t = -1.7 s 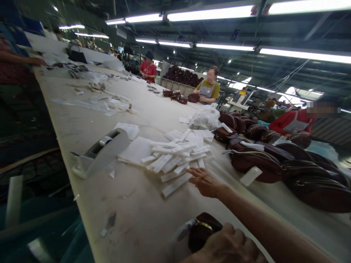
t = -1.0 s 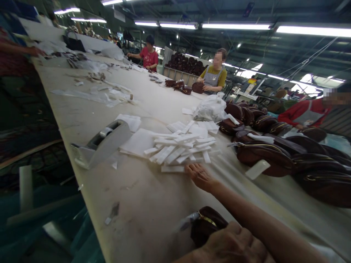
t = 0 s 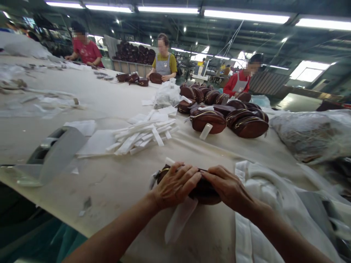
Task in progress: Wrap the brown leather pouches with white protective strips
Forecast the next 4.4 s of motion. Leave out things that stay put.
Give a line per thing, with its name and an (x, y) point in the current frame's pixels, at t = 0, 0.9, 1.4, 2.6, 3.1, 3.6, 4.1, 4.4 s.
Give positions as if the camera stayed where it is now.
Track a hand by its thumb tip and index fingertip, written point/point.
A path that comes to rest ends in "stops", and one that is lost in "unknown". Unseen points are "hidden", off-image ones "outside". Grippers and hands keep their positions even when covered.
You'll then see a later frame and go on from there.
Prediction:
brown leather pouch: (192, 186) (199, 184) (198, 185) (194, 186) (195, 186) (194, 187) (203, 194) (194, 194)
white foam strip: (184, 167) (206, 175) (206, 176) (203, 175) (208, 175) (209, 179) hidden hidden
thin translucent white wrapping strip: hidden (249, 226) (246, 216) (202, 147) (184, 173) (183, 174) (194, 214) (202, 241)
left hand: (192, 183)/(199, 176) (200, 180)/(204, 170) (200, 182)/(203, 170) (200, 182)/(196, 172) (198, 184)/(201, 169) (198, 185)/(198, 177) (200, 167)/(196, 165) (198, 173)/(195, 171)
right hand: (203, 190)/(198, 174) (235, 178)/(230, 172) (245, 184)/(243, 187) (207, 162)/(209, 162) (200, 167)/(198, 169) (200, 173)/(195, 171) unknown

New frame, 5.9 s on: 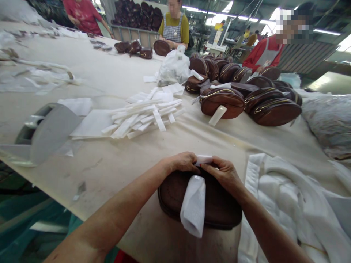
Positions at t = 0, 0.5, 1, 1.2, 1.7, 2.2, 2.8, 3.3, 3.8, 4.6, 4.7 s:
thin translucent white wrapping strip: (203, 160) (206, 173) (198, 176) (198, 185) (204, 188) (202, 189) (203, 193) (203, 191) (203, 195) stops
left hand: (198, 173)/(193, 172) (197, 172)/(195, 171) (202, 172)/(197, 169) (195, 171)/(195, 172) (194, 171)/(195, 172) (196, 173)/(197, 169) (206, 192)/(208, 190) (203, 214)/(208, 205) (206, 241)/(208, 206) (203, 247)/(207, 205) (204, 246)/(207, 205)
right hand: (202, 166)/(201, 167) (203, 183)/(201, 182) (201, 186)/(197, 192) (213, 205)/(193, 195) (210, 210)/(196, 204) (206, 232)/(194, 211) (202, 238)/(192, 216) (210, 238)/(199, 226) (228, 262)/(221, 258) (199, 258)/(191, 252) (199, 259)/(190, 259)

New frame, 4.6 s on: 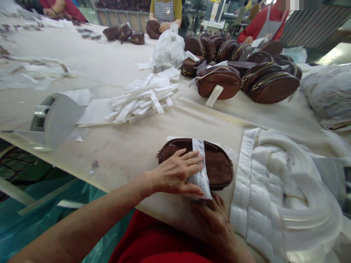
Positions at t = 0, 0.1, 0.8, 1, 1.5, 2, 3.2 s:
left hand: (200, 196)/(203, 168) (201, 195)/(203, 168) (200, 193)/(202, 176) (200, 193)/(202, 180) (191, 183)/(198, 179) (192, 188)/(198, 182) (191, 189)/(199, 181)
right hand: (198, 210)/(192, 206) (198, 209)/(191, 210) (194, 213)/(188, 216) (196, 214)/(189, 215) (214, 184)/(198, 173) (208, 186)/(196, 178) (206, 187)/(195, 177)

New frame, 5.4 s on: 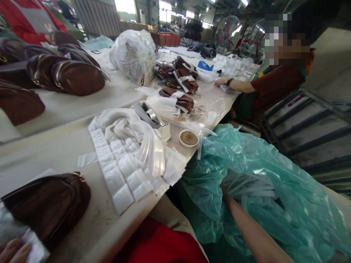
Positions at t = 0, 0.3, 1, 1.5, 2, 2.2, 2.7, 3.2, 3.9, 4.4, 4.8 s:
thin translucent white wrapping strip: hidden hidden outside outside outside outside outside outside outside (8, 262) outside
white protective strip: hidden hidden (114, 213) outside (24, 261) (32, 253) (42, 247) outside stops
right hand: (212, 174)/(211, 169) (218, 179)/(217, 175) (122, 235)/(118, 239) (36, 257)/outside outside outside (89, 242)/(73, 244) outside outside outside outside

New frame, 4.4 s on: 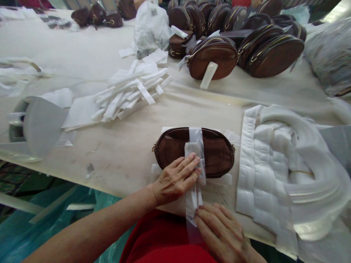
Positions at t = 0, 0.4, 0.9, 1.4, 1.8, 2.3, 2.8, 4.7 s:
thin translucent white wrapping strip: (197, 168) (197, 172) (195, 152) (196, 148) (195, 142) (196, 144) stops
left hand: (193, 178)/(200, 172) (192, 179)/(200, 172) (189, 179)/(196, 175) (189, 180)/(192, 179) (194, 169)/(197, 164) stops
right hand: (208, 227)/(193, 222) (213, 221)/(194, 220) (204, 168)/(194, 172) (201, 151)/(197, 156) (199, 151)/(198, 157) (200, 146)/(201, 152) (306, 150)/(307, 149) unknown

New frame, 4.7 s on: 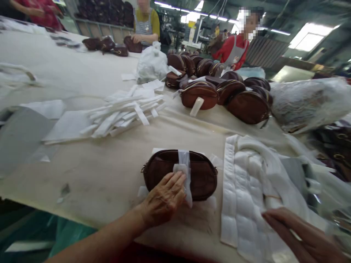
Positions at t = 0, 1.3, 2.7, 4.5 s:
brown leather pouch: (180, 175) (180, 175) (186, 192) outside
thin translucent white wrapping strip: (185, 168) (182, 169) (185, 185) outside
left hand: (182, 194)/(185, 189) (179, 195)/(182, 192) (155, 178)/(150, 162) (205, 162)/(203, 157)

